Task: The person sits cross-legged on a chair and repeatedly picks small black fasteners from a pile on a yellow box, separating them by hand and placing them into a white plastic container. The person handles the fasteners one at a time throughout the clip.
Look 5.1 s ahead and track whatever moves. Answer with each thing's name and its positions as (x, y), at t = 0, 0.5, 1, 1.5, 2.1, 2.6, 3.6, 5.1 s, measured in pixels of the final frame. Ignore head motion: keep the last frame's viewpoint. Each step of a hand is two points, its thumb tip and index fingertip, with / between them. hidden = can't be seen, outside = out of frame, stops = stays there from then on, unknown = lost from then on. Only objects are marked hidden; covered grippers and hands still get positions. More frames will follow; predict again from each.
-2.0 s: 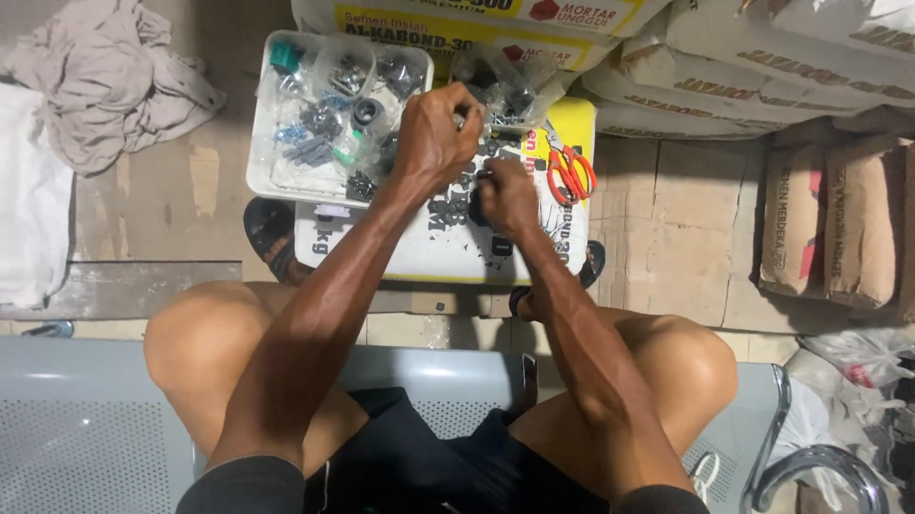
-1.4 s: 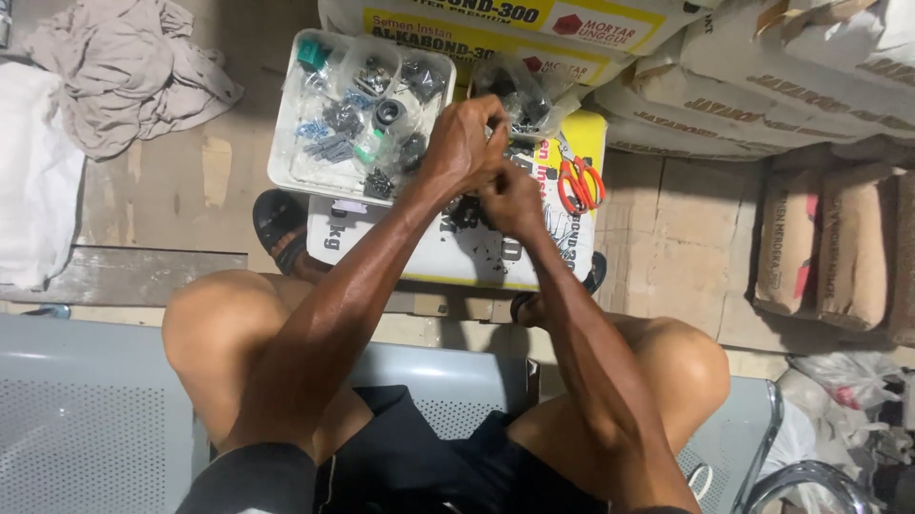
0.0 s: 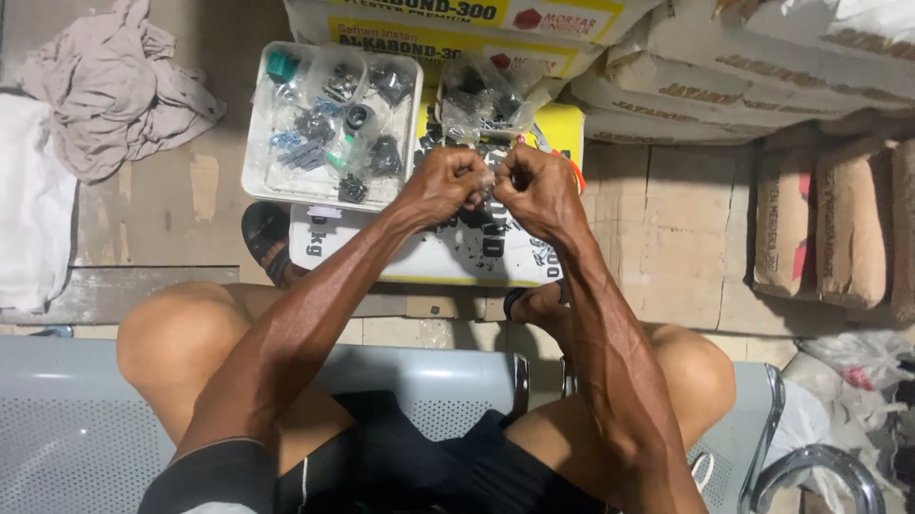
small metal nail: hidden hidden hidden hidden hidden (508, 196) (512, 177) (569, 156)
left hand: (486, 179)/(488, 184) (500, 161)/(499, 166) (490, 197)/(484, 201) (465, 220)/(470, 204) (475, 226)/(475, 230) (474, 201)/(479, 194) (501, 163)/(501, 148) (481, 223)/(479, 220)
right hand: (500, 183)/(500, 181) (516, 195)/(522, 190) (536, 212)/(528, 208) (540, 262)/(541, 255) (540, 253)/(535, 248) (517, 200)/(510, 192) (522, 182)/(516, 173) (578, 154)/(576, 146)

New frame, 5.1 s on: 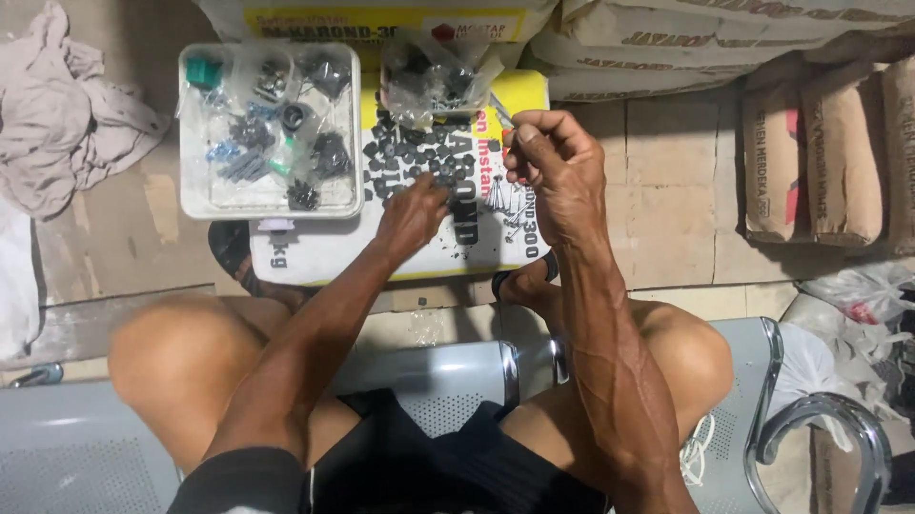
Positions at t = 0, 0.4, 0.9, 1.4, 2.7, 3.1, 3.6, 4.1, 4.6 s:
small metal nail: (512, 131) (497, 138) (470, 189) (453, 206) (453, 172) (447, 171) (447, 146) hidden hidden
left hand: (443, 209)/(442, 206) (451, 206)/(450, 215) (427, 202)/(439, 199) (435, 195)/(431, 205) (433, 163)/(434, 157) (435, 167)/(442, 164) (437, 143)/(448, 143) (408, 148)/(416, 152) (446, 208)/(451, 209)
right hand: (521, 128)/(519, 119) (505, 150)/(505, 140) (474, 201)/(468, 200) (461, 205)/(454, 207) (461, 177)/(453, 169) (457, 177)/(450, 173) (445, 147)/(446, 142) (437, 175)/(437, 173) (476, 209)/(476, 209)

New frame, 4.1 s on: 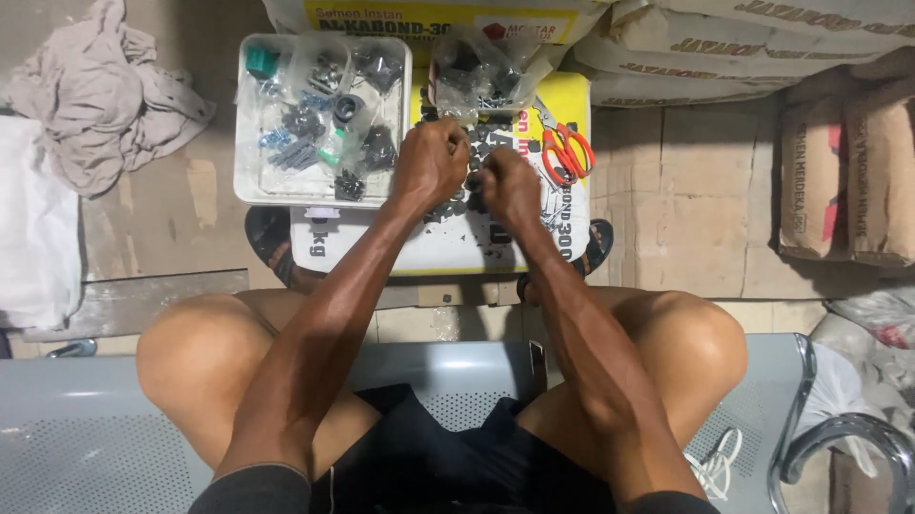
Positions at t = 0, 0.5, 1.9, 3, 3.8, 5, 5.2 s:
small metal nail: hidden hidden hidden hidden (520, 181) (497, 178) (496, 176)
left hand: (459, 148)/(466, 151) (489, 208)/(493, 209) (485, 164)/(494, 160) (482, 197)/(488, 202) (472, 193)/(475, 200) (477, 171)/(483, 168) (479, 170)/(485, 168)
right hand: (481, 175)/(481, 173) (515, 211)/(515, 211) (501, 170)/(492, 164) (532, 205)/(529, 202) (522, 185)/(522, 181) (506, 184)/(497, 174) (507, 183)/(499, 173)

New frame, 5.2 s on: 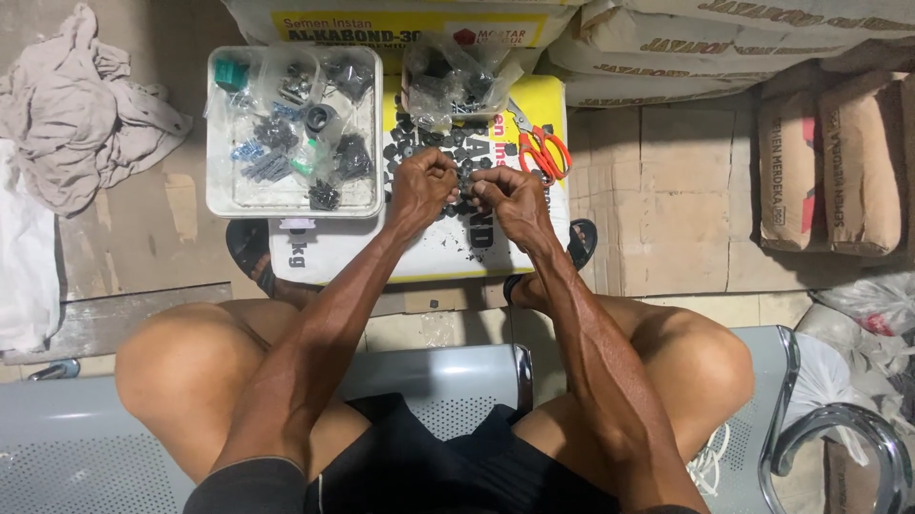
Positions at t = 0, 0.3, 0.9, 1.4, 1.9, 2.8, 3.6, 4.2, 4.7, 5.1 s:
small metal nail: hidden hidden hidden hidden (502, 181) (468, 177) (454, 161) hidden hidden hidden
left hand: (452, 174)/(458, 172) (458, 175)/(468, 173) (426, 161)/(426, 169) (455, 203)/(460, 209) (460, 210)/(462, 212) (446, 171)/(446, 163) (447, 161)/(456, 158) (444, 179)/(444, 181) (463, 204)/(464, 207) (463, 196)/(466, 201)
right hand: (480, 186)/(472, 176) (464, 180)/(466, 169) (430, 202)/(437, 197) (510, 189)/(516, 179) (506, 177)/(510, 167) (473, 185)/(470, 172) (457, 165)/(461, 156) (470, 188)/(470, 183) (515, 216)/(508, 214) (507, 194)/(510, 188)

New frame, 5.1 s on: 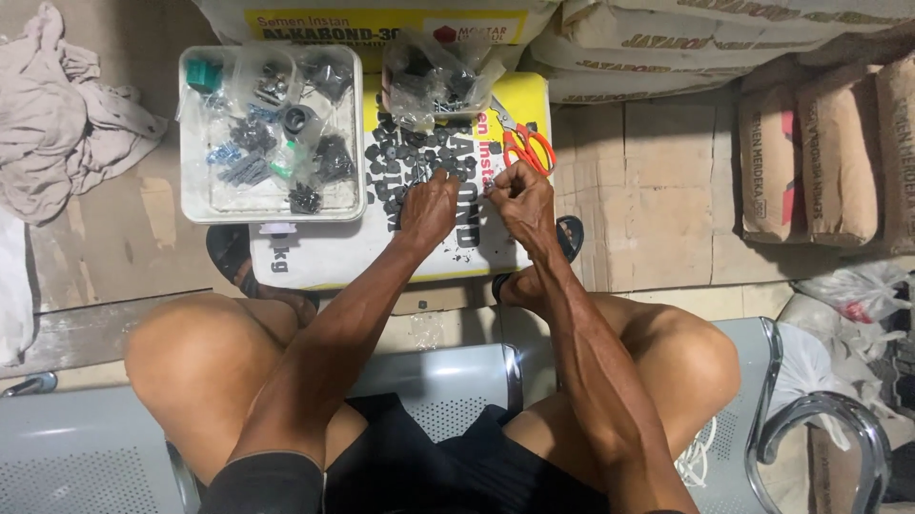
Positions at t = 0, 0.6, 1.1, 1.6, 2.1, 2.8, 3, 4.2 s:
small metal nail: (486, 193) (459, 168) (453, 172) (439, 166) hidden hidden hidden hidden
left hand: (446, 195)/(450, 200) (434, 172)/(435, 165) (435, 175)/(438, 169) (423, 169)/(430, 166) (431, 184)/(435, 188) (444, 214)/(445, 212) (440, 193)/(442, 189) (435, 168)/(444, 164)
right hand: (491, 192)/(493, 186) (464, 181)/(462, 170) (458, 181)/(454, 174) (439, 173)/(438, 164) (485, 195)/(485, 188) (491, 201)/(493, 200) (481, 191)/(477, 186) (447, 182)/(454, 155)

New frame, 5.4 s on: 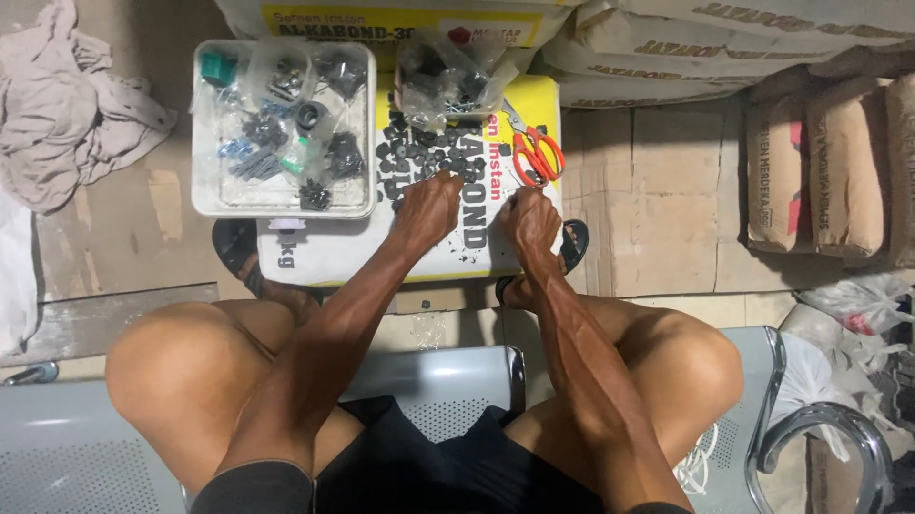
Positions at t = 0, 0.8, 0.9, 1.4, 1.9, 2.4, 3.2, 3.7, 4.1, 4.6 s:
small metal nail: hidden (495, 178) (484, 181) (461, 174) (460, 165) hidden hidden hidden hidden hidden
small metal nail: hidden hidden hidden hidden hidden hidden hidden hidden (498, 159) (483, 172)
left hand: (451, 196)/(453, 201) (468, 169)/(472, 168) (467, 168)/(470, 165) (445, 171)/(449, 162) (450, 162)/(460, 157) (437, 181)/(430, 174) (465, 186)/(469, 191) (476, 179)/(479, 180) (474, 158)/(477, 142) (466, 172)/(470, 156)
right hand: (510, 206)/(510, 208) (495, 188)/(491, 180) (493, 185)/(484, 181) (468, 185)/(463, 182) (453, 178)/(460, 156) (432, 202)/(435, 194) (514, 185)/(517, 185) (517, 165)/(518, 167) (518, 164)/(506, 163) (497, 178)/(485, 175)

